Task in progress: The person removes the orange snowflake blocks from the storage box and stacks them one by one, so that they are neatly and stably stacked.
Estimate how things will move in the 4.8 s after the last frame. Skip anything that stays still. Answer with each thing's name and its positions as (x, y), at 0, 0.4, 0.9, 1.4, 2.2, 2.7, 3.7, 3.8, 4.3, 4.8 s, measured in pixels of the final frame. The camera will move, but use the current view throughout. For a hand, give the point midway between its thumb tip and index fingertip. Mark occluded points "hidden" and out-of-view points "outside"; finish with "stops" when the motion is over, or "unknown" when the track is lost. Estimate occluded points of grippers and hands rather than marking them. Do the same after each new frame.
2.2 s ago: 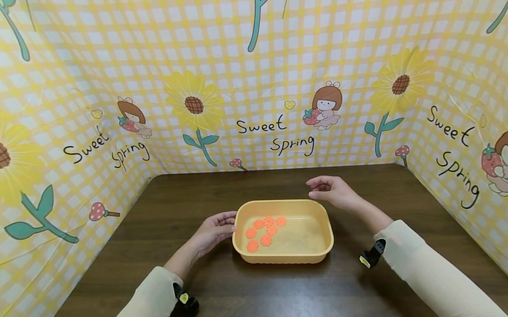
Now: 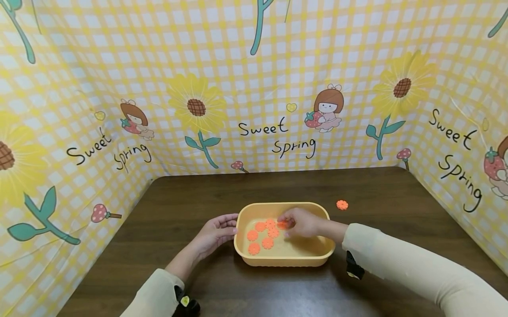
orange snowflake block: (283, 225) (283, 227) (284, 231) (285, 232) (283, 231) (284, 223) (308, 198) (311, 196) (326, 192) (339, 195)
right hand: (273, 227) (274, 228) (275, 231) (276, 233) (275, 229) (274, 223) (297, 198) (300, 196) (315, 192) (327, 194)

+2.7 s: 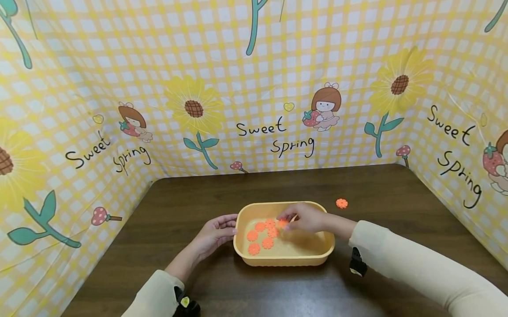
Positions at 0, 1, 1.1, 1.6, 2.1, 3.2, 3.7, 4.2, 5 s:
orange snowflake block: (283, 223) (306, 197) (309, 196) (325, 191) (338, 193) (341, 202) stops
right hand: (273, 223) (295, 198) (299, 196) (314, 191) (326, 193) (329, 200) (329, 201) (329, 201) (329, 190)

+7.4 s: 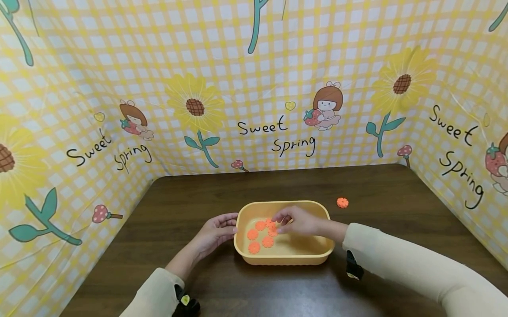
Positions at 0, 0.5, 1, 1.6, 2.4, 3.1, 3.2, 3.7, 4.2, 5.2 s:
orange snowflake block: (273, 231) (273, 231) (272, 232) (273, 233) (274, 234) (277, 229) (278, 227) (285, 214) (296, 205) (332, 189)
right hand: (267, 225) (265, 228) (264, 233) (262, 234) (265, 234) (267, 228) (267, 226) (275, 214) (285, 204) (320, 189)

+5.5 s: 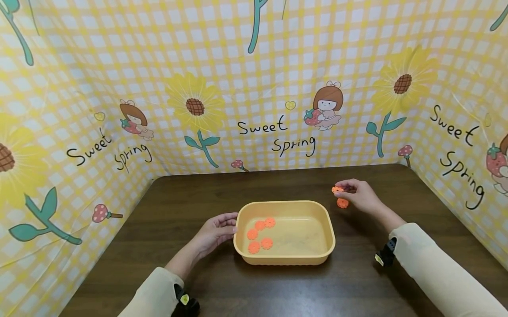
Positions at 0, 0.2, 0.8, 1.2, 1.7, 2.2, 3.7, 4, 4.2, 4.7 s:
orange snowflake block: (338, 189) (341, 192) (343, 198) (343, 199) stops
right hand: (325, 189) (328, 191) (332, 197) (332, 198) (331, 199) (331, 200) (329, 192) (321, 191) (313, 191) (288, 200)

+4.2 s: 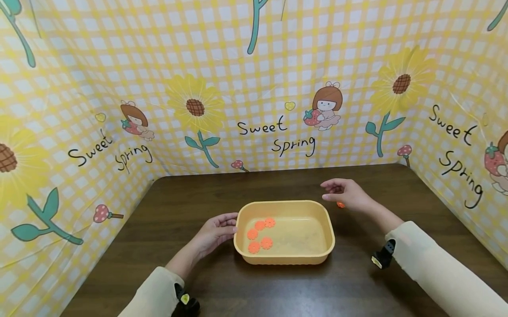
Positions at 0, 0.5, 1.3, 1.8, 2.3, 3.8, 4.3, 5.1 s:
right hand: (312, 190) (288, 200) (260, 222) (254, 234) (255, 241) (257, 245) (259, 243) (260, 234)

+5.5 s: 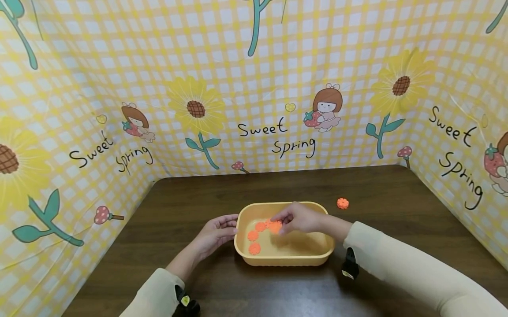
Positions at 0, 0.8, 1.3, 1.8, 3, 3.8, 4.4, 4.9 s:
orange snowflake block: (275, 226) (302, 205) (321, 194) (335, 191) (344, 197) (343, 200) stops
right hand: (267, 226) (292, 205) (312, 194) (325, 191) (333, 196) (333, 199) stops

